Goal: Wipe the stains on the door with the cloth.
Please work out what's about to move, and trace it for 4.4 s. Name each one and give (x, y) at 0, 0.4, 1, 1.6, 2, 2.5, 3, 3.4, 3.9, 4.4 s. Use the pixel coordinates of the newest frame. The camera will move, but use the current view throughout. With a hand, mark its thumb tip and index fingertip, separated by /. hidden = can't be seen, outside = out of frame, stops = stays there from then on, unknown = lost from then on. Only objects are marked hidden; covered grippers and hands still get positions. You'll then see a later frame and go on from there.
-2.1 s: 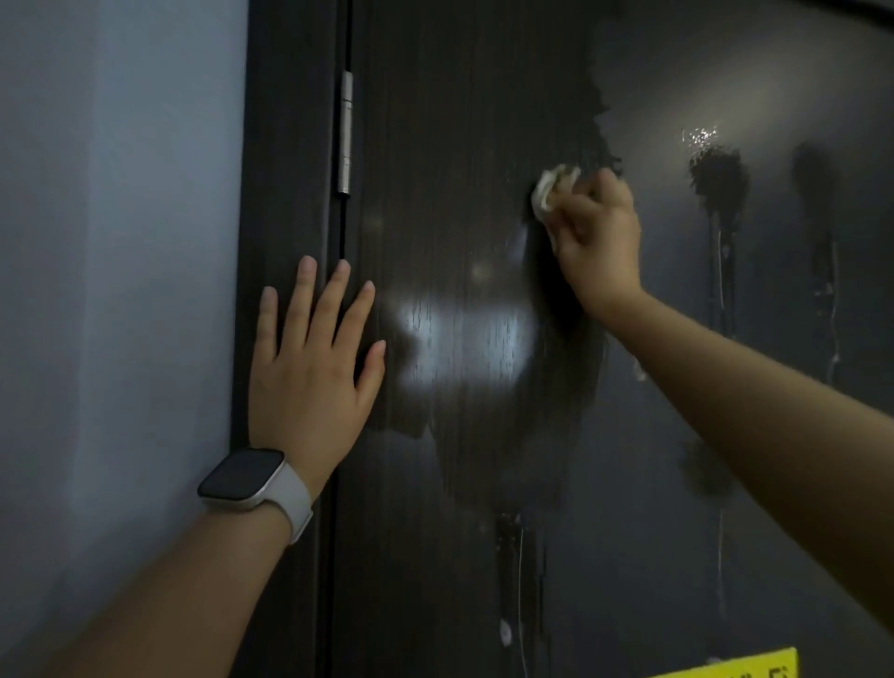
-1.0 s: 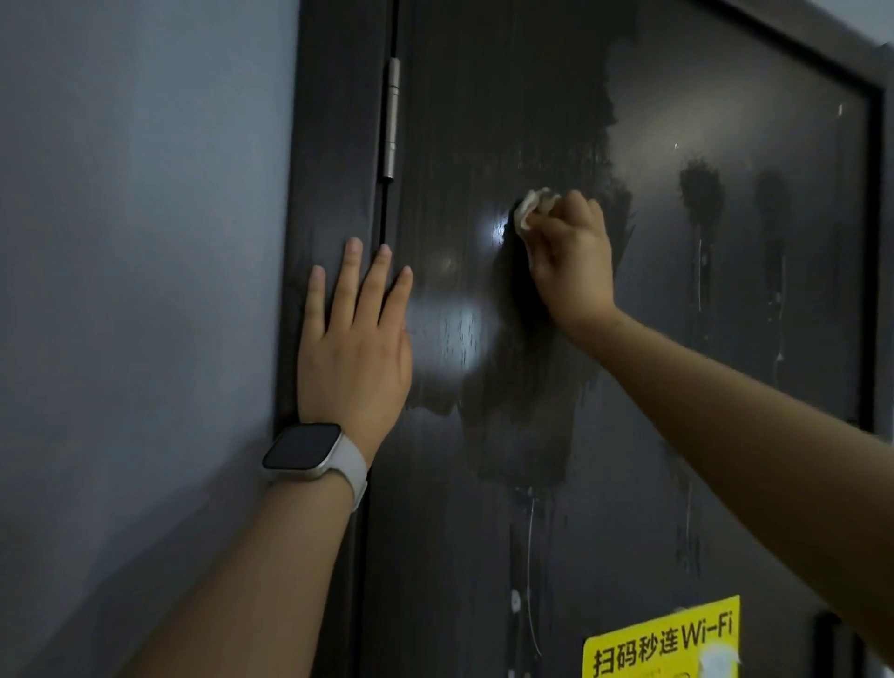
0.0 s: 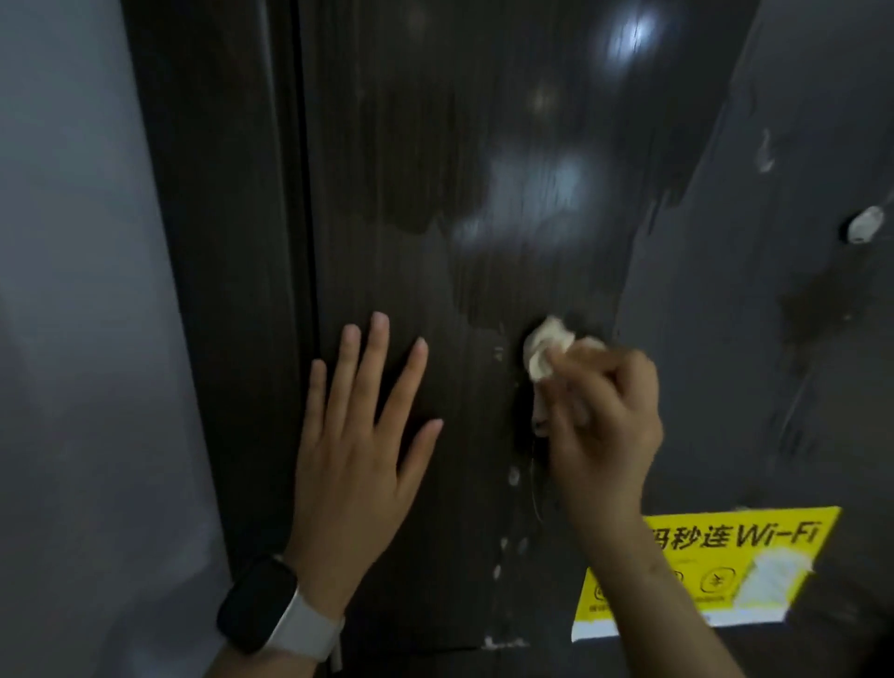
crumpled white cloth: (550, 355) (552, 415) (550, 356) (546, 419) (542, 397) (562, 399) (537, 520) (553, 477) (535, 521) (522, 557)
left hand: (433, 415)/(413, 335) (446, 431)/(411, 337) (446, 430)/(410, 336) (446, 430)/(408, 336) (445, 430)/(409, 336) (446, 427)/(408, 334) (441, 458)/(429, 380) (463, 524)/(434, 434) stops
right hand: (555, 375)/(553, 348) (554, 425)/(548, 405) (559, 360)/(559, 345) (557, 409)/(553, 416) (556, 381)/(557, 391) (569, 383)/(566, 385) (540, 526)/(538, 540) (563, 484)/(557, 478) (543, 522)/(536, 521) (533, 555)/(524, 553)

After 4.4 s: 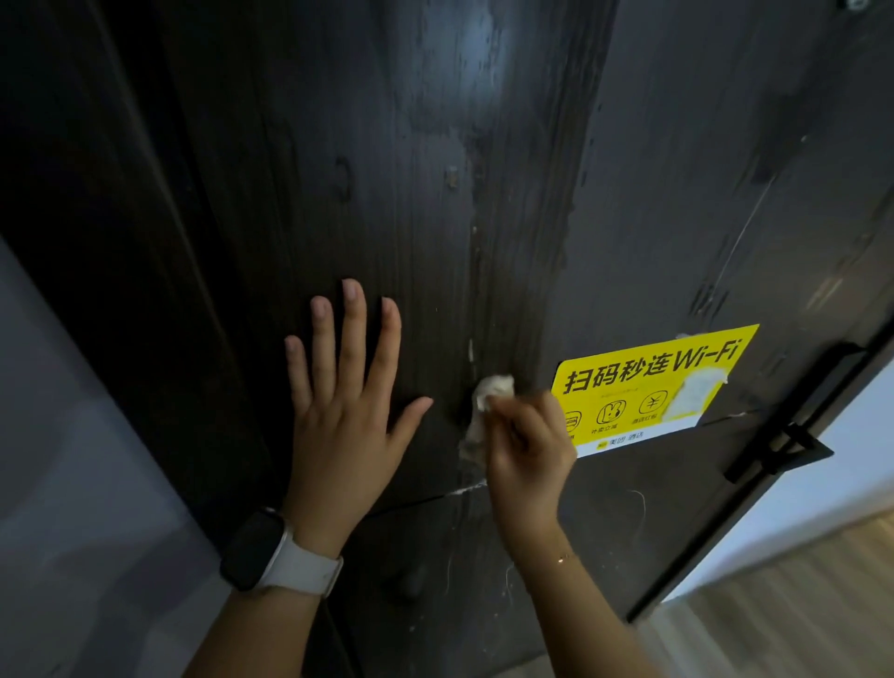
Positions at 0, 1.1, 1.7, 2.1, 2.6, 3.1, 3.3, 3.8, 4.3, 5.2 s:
crumpled white cloth: (486, 407) (432, 437) (415, 438) (408, 223) (372, 92) outside (305, 235) outside (280, 322) (353, 497)
left hand: (422, 385)/(380, 292) (293, 388)/(176, 316) (291, 397)/(183, 321) (285, 410)/(189, 320) (257, 410)/(190, 324) (250, 408)/(173, 325) (246, 405)/(178, 323) (241, 404)/(180, 323) (235, 410)/(175, 326) (267, 457)/(202, 393)
right hand: (497, 403)/(488, 402) (444, 445)/(432, 423) (415, 454)/(393, 435) (430, 260)/(404, 214) (402, 155)/(374, 84) (374, 49)/outside (348, 259)/(294, 218) (301, 45)/outside (306, 347)/(256, 312) (366, 518)/(331, 492)

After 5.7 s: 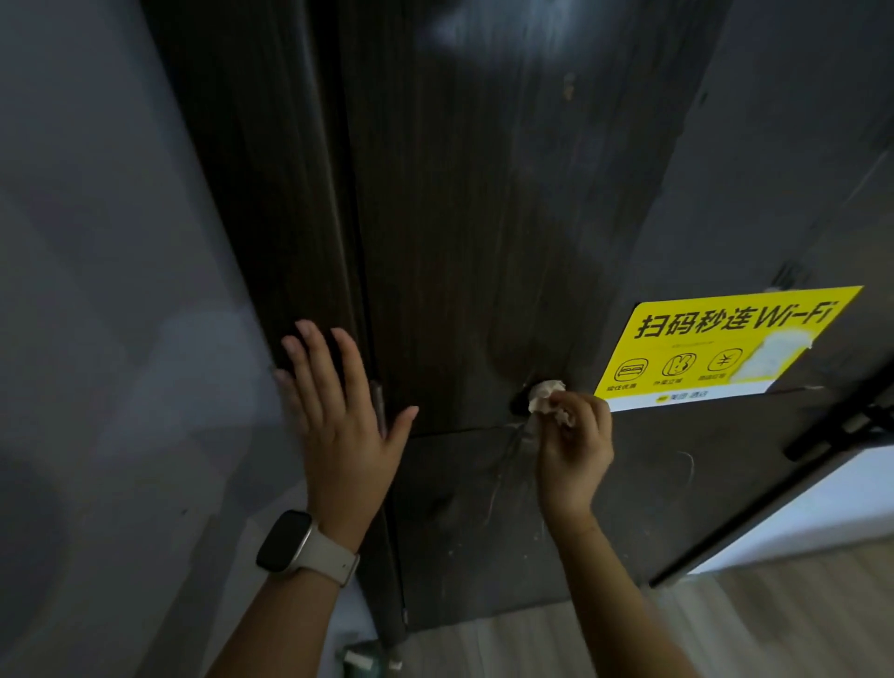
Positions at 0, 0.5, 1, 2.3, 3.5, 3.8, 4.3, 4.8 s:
crumpled white cloth: (546, 400) (523, 416) (425, 438) (563, 443) (577, 390) (554, 364) (480, 353) (621, 321)
left hand: (414, 395)/(331, 326) (410, 391)/(330, 325) (411, 388)/(332, 324) (411, 386)/(327, 325) (410, 390)/(330, 326) (407, 390)/(329, 327) (407, 393)/(333, 325) (482, 403)/(445, 320)
right hand: (550, 414)/(550, 400) (530, 432)/(527, 423) (432, 448)/(427, 438) (571, 432)/(575, 430) (590, 386)/(586, 392) (564, 370)/(562, 368) (494, 367)/(482, 342) (632, 331)/(631, 306)

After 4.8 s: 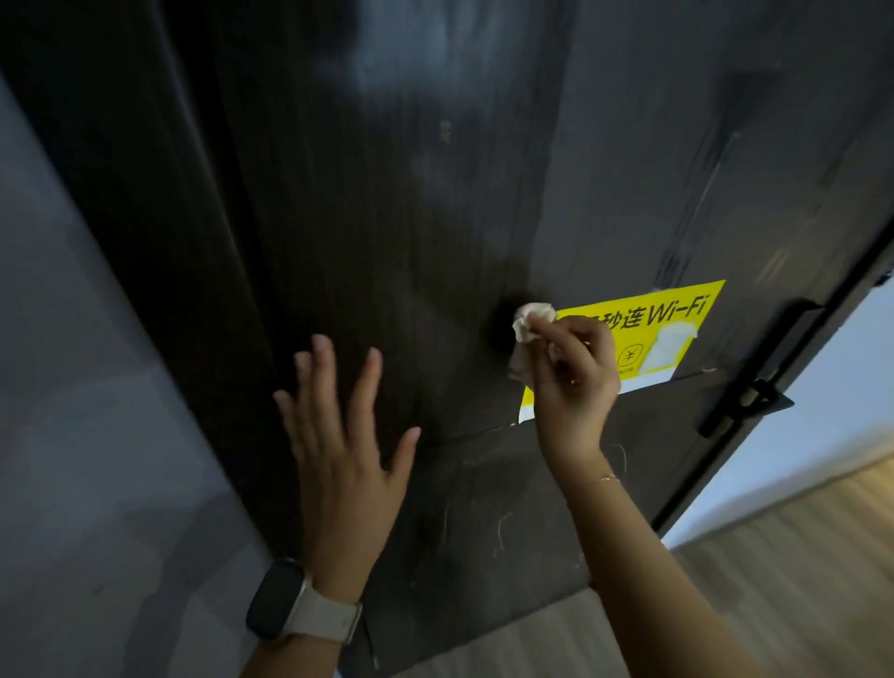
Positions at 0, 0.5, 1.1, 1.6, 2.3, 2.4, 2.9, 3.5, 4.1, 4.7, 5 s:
crumpled white cloth: (529, 331) (655, 284) (677, 266) (680, 265) (688, 217) (685, 224) (684, 239) (693, 251) (699, 192) (737, 119) (545, 285)
left hand: (411, 424)/(362, 348) (565, 331)/(527, 252) (571, 328)/(519, 251) (568, 325)/(516, 249) (620, 295)/(611, 201) (619, 295)/(612, 201) (618, 296)/(611, 202) (608, 300)/(607, 207) (531, 267)/(501, 186) (536, 272)/(508, 185) (518, 300)/(511, 188)
right hand: (540, 339)/(535, 317) (668, 291)/(663, 273) (684, 270)/(684, 246) (686, 274)/(686, 252) (701, 221)/(703, 196) (698, 232)/(700, 206) (693, 244)/(692, 220) (707, 249)/(702, 227) (717, 191)/(715, 179) (762, 110)/(756, 92) (560, 279)/(543, 261)

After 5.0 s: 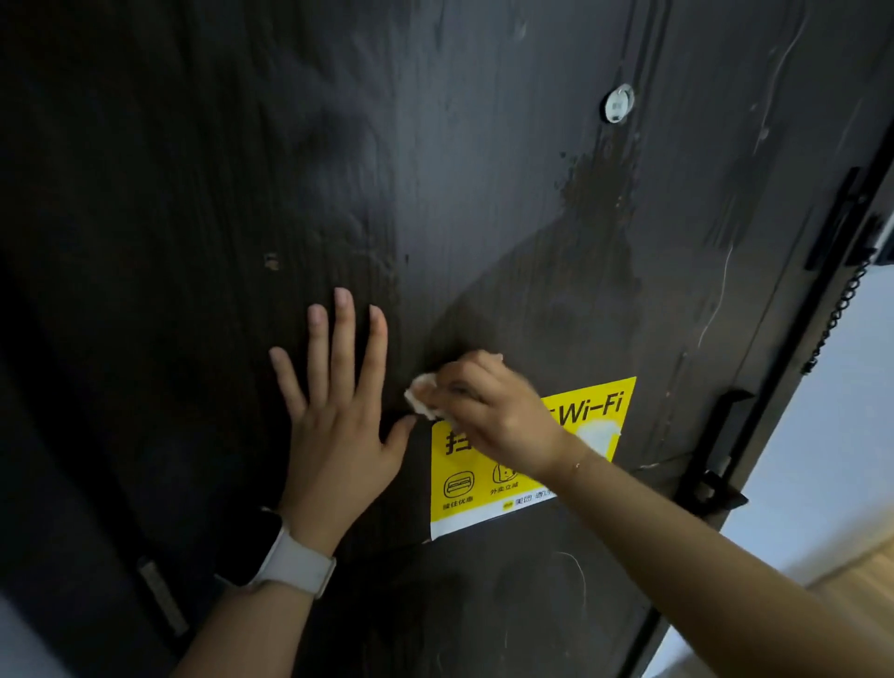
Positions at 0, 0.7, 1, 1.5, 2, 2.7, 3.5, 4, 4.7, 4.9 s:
crumpled white cloth: (425, 396) (501, 211) (399, 297) (533, 181) (649, 167) (632, 129) (638, 33) outside outside outside
left hand: (404, 409)/(368, 304) (407, 421)/(356, 303) (407, 423)/(356, 303) (451, 375)/(410, 275) (527, 246)/(510, 124) (525, 245)/(510, 123) (550, 205)/(520, 109) outside outside outside
right hand: (441, 388)/(421, 371) (521, 215)/(505, 195) (424, 297)/(402, 269) (552, 176)/(544, 152) (668, 158)/(660, 148) (651, 116)/(644, 103) (665, 20)/(647, 20) outside outside outside

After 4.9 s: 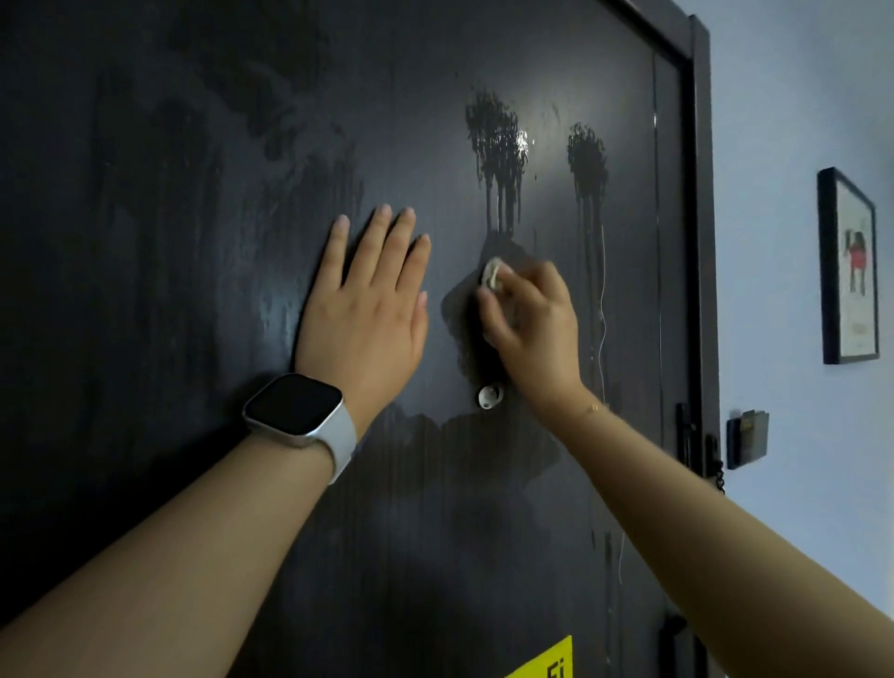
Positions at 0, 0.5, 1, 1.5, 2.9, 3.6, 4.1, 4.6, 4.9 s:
crumpled white cloth: (492, 277) (501, 290) (497, 256) (464, 224) (536, 49) outside outside outside outside
left hand: (421, 287)/(413, 224) (419, 288)/(413, 225) (421, 288)/(413, 226) (418, 285)/(412, 236) (352, 87)/(325, 12) outside outside outside outside
right hand: (489, 288)/(493, 280) (504, 273)/(505, 299) (503, 236)/(506, 263) (478, 235)/(465, 218) (540, 66)/(523, 76) outside outside/(562, 8) outside outside

